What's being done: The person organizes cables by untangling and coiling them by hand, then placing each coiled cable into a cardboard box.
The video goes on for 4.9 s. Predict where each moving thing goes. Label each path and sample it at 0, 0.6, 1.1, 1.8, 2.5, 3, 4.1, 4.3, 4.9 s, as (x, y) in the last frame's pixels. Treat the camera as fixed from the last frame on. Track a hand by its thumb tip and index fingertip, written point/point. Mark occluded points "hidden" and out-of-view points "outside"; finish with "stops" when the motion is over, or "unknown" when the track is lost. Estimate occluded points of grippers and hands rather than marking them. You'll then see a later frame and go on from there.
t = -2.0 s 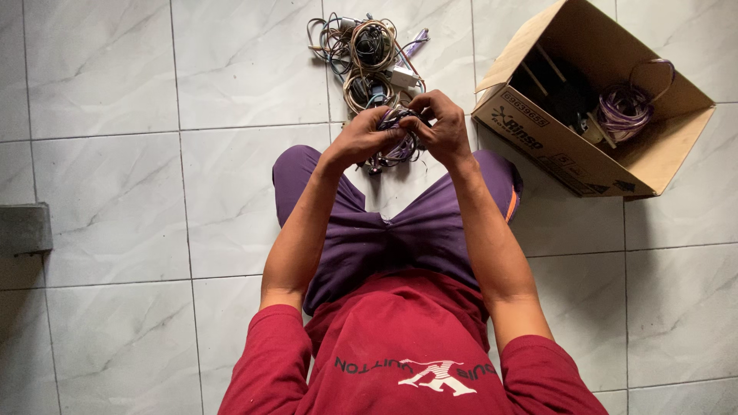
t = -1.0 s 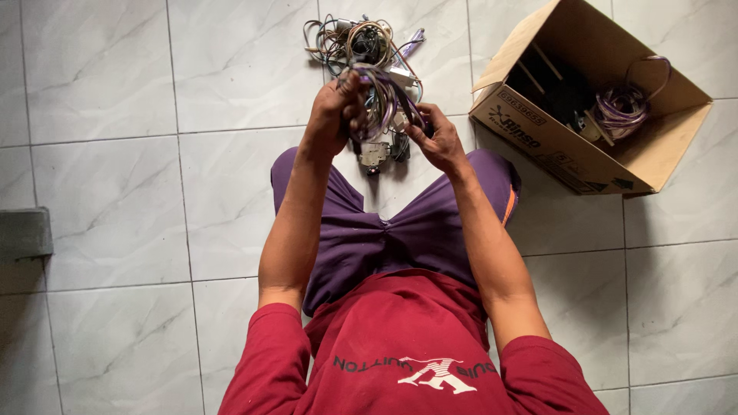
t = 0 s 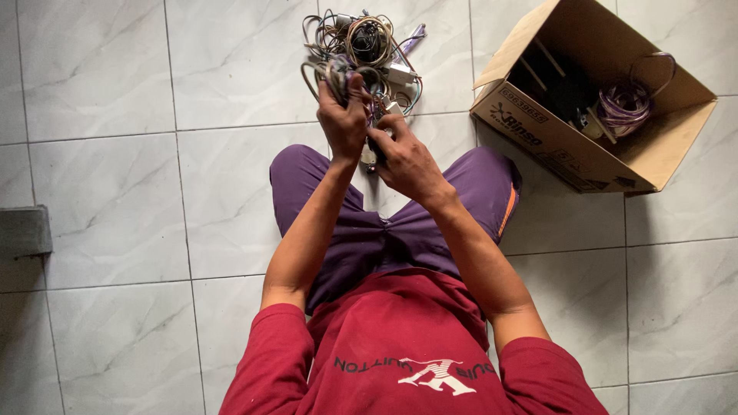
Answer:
purple and gray cable bundle with black socket: (344, 90) (379, 96) (369, 93) (370, 106) (376, 108) (381, 120) (385, 141) stops
left hand: (352, 79)/(351, 83) (373, 89)/(378, 83) (384, 112)/(373, 85) (387, 118)/(375, 103) (396, 126)/(384, 109) (393, 140)/(388, 116) (378, 140)/(380, 140) (377, 142)/(377, 141) (378, 138)/(375, 134)
right hand: (379, 159)/(371, 129) (379, 127)/(392, 101) (393, 102)/(391, 97) (391, 107)/(393, 100) (406, 103)/(403, 79) (392, 115)/(390, 102) (418, 90)/(419, 79) (412, 93)/(414, 82) (390, 120)/(398, 117)

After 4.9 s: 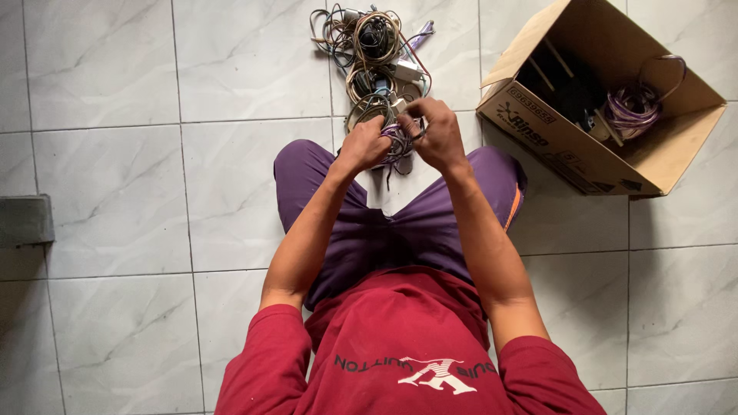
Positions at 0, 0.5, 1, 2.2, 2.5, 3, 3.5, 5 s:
purple and gray cable bundle with black socket: (393, 138) (397, 136) (391, 133) (383, 141) (374, 138) (380, 138) (384, 130) (398, 118)
left hand: (382, 135)/(380, 131) (386, 139)/(384, 132) (379, 128)/(373, 126) (368, 130)/(365, 132) (360, 125)/(366, 128) (362, 128)/(360, 130) (379, 125)/(384, 124) (398, 140)/(395, 129)
right hand: (396, 117)/(404, 114) (410, 107)/(419, 98) (428, 100)/(439, 89) (427, 121)/(425, 109) (427, 135)/(425, 130) (458, 97)/(459, 102) (399, 138)/(390, 129) (401, 127)/(414, 114)

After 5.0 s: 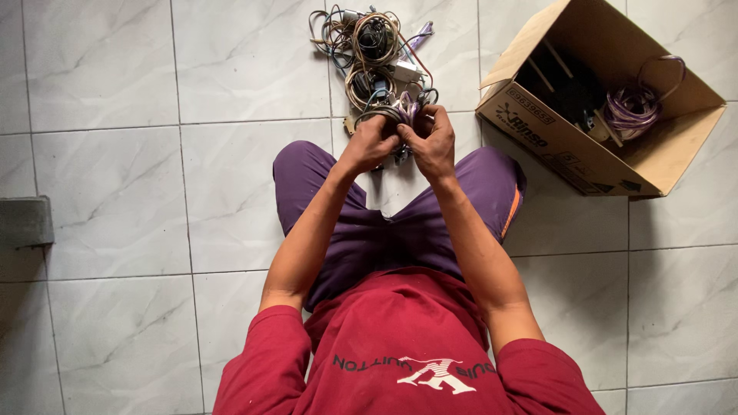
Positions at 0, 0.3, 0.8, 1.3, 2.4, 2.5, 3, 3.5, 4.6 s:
purple and gray cable bundle with black socket: (399, 116) (400, 116) (390, 122) (395, 134) (400, 136) (402, 139) (402, 148) (398, 146) (388, 127)
left hand: (398, 139)/(396, 128) (394, 133)/(389, 134) (390, 116)/(383, 121) (396, 127)/(389, 129) (398, 120)/(388, 119) (397, 116)/(391, 105) (405, 131)/(408, 122) (404, 125)/(405, 119) (360, 99)/(363, 87)
right hand: (402, 126)/(415, 112) (401, 124)/(417, 114) (412, 119)/(418, 124) (426, 111)/(422, 109) (415, 116)/(410, 115) (413, 120)/(406, 121) (422, 114)/(414, 113) (412, 126)/(409, 126) (410, 141)/(408, 144)

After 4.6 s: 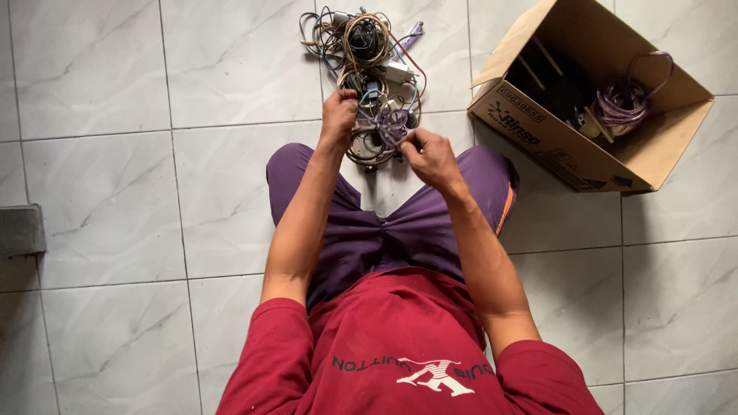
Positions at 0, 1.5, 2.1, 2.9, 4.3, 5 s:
purple and gray cable bundle with black socket: (383, 129) (399, 123) (404, 111) (414, 89) (467, 65) (475, 71)
left hand: (355, 101)/(357, 90) (401, 141)/(390, 73) (399, 100)/(398, 97) (393, 78)/(404, 77) (395, 87)/(407, 114) (408, 120)/(410, 122)
right hand: (405, 143)/(403, 145) (403, 112)/(405, 102) (404, 106)/(414, 80) (390, 125)/(418, 74) (467, 87)/(459, 61) (469, 82)/(470, 68)

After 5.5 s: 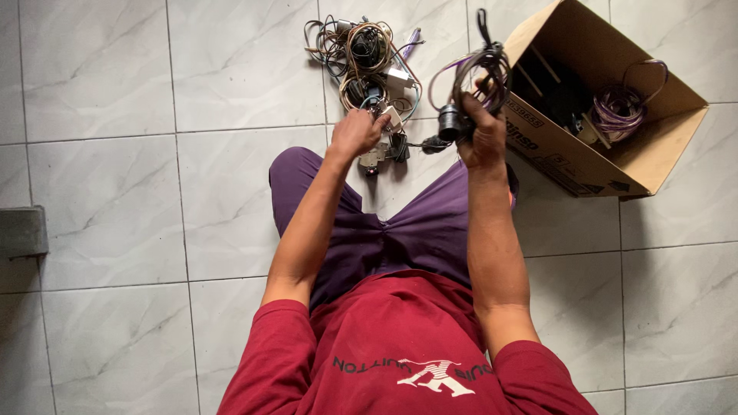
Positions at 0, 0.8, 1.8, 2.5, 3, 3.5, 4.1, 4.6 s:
purple and gray cable bundle with black socket: (476, 81) (539, 74) (562, 76) (542, 88) (530, 102) (534, 102) (538, 81) (538, 81)
left hand: (393, 118)/(372, 133) (477, 116)/(466, 94) (534, 84)/(531, 62) (513, 104)/(512, 92) (511, 105)/(515, 94) (519, 98)/(520, 95) (525, 83)/(539, 67) (390, 101)/(393, 88)
right hand: (467, 99)/(475, 82) (528, 87)/(544, 73) (563, 91)/(597, 67) (546, 103)/(560, 90) (524, 121)/(546, 106) (538, 105)/(554, 98) (553, 76)/(553, 79) (441, 96)/(439, 97)

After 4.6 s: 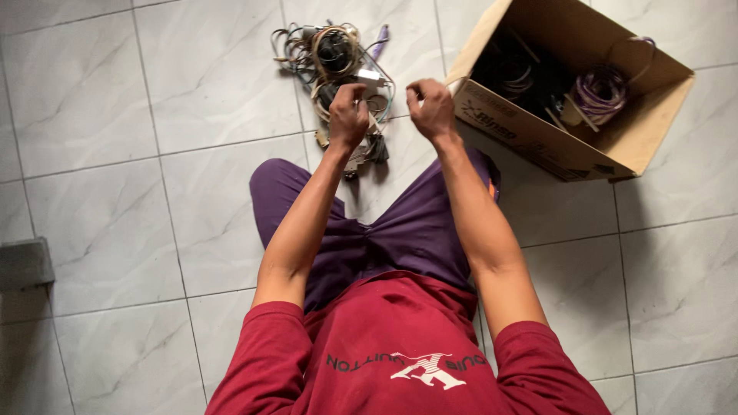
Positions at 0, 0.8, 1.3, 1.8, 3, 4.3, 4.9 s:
light blue cable: (346, 106) (346, 106) (346, 106) (341, 86) (341, 96) (333, 103) (343, 120)
left hand: (362, 99)/(363, 86) (341, 127)/(337, 115) (344, 121)/(342, 118) (328, 91)/(329, 88) (359, 105)/(353, 95) (349, 99)/(303, 82) (323, 83)/(329, 83)
right hand: (410, 90)/(409, 91) (367, 132)/(364, 114) (367, 130)/(364, 126) (366, 116)/(371, 83) (373, 95)/(372, 99) (386, 104)/(378, 114) (393, 75)/(390, 86)

